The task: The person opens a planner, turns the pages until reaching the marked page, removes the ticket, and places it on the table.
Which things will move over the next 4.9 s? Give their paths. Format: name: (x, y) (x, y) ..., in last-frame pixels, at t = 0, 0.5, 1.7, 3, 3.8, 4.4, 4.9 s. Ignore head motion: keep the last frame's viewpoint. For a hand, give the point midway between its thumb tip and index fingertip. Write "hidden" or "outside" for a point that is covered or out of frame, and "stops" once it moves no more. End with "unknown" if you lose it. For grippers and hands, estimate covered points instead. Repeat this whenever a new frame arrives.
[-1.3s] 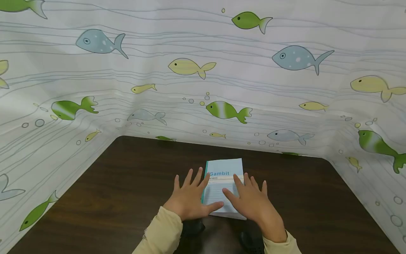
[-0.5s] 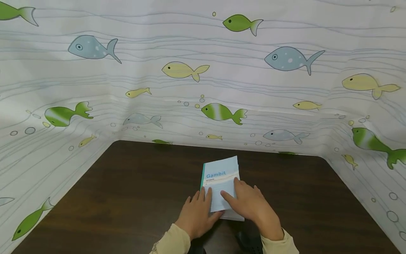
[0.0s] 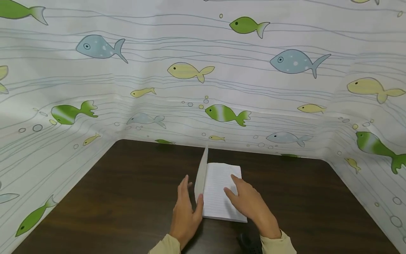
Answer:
light blue Gambit planner notebook: (219, 191) (204, 190) stops
left hand: (191, 186) (167, 182) (205, 207) (201, 205) (199, 204) (194, 199) (177, 187)
right hand: (226, 183) (228, 195) (221, 196) (225, 190) (231, 184) (230, 186) (228, 188)

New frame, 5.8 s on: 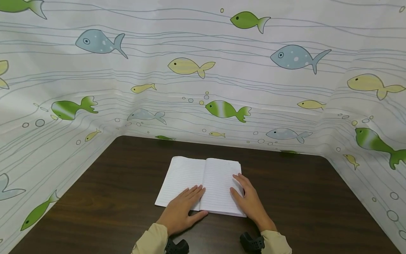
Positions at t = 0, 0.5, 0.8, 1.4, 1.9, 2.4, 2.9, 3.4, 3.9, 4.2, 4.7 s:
left hand: (203, 202) (203, 202) (202, 202) (201, 199) (201, 199) (201, 199) (200, 198) (199, 198) (195, 192) (184, 184) (200, 198)

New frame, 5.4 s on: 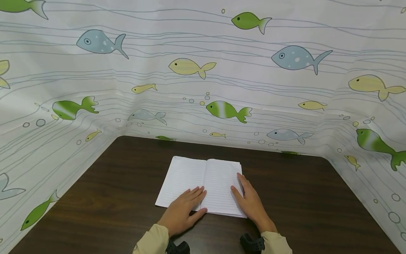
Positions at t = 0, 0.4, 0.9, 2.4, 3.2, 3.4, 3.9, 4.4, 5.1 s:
left hand: (203, 203) (203, 203) (203, 202) (200, 199) (198, 194) (196, 192) (182, 186) (206, 207) (206, 206)

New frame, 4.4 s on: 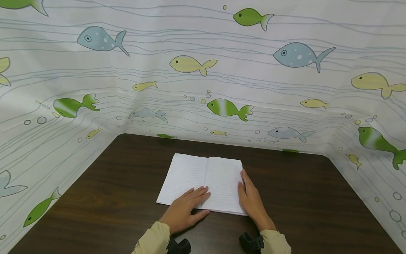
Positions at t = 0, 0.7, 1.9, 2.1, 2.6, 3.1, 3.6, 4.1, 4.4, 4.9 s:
left hand: (207, 205) (207, 204) (207, 203) (206, 201) (202, 195) (202, 196) (201, 196) (201, 196) (201, 195) (185, 184)
right hand: (238, 178) (237, 179) (235, 180) (235, 181) (230, 182) (231, 182) (238, 176) (240, 176) (234, 180) (235, 181)

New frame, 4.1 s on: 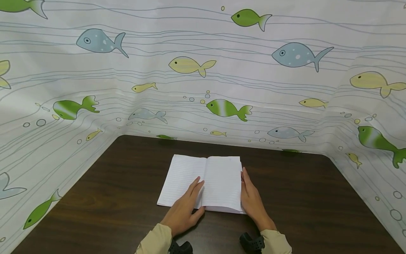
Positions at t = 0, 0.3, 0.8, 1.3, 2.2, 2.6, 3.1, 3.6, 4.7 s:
left hand: (201, 196) (201, 196) (185, 185) (198, 194) (200, 197) (200, 197) (201, 197) (202, 197) (205, 197)
right hand: (240, 176) (234, 180) stops

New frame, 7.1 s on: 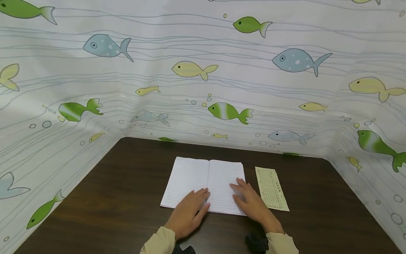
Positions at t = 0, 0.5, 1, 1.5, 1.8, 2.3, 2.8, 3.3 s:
light blue Gambit planner notebook: (206, 186) (206, 187) (206, 186) (229, 189) (223, 188) stops
left hand: (206, 201) (168, 172) (172, 168) (218, 196) (220, 203) (220, 202) unknown
right hand: (229, 192) (229, 193) (229, 193) (242, 181) (226, 193) (224, 194) unknown

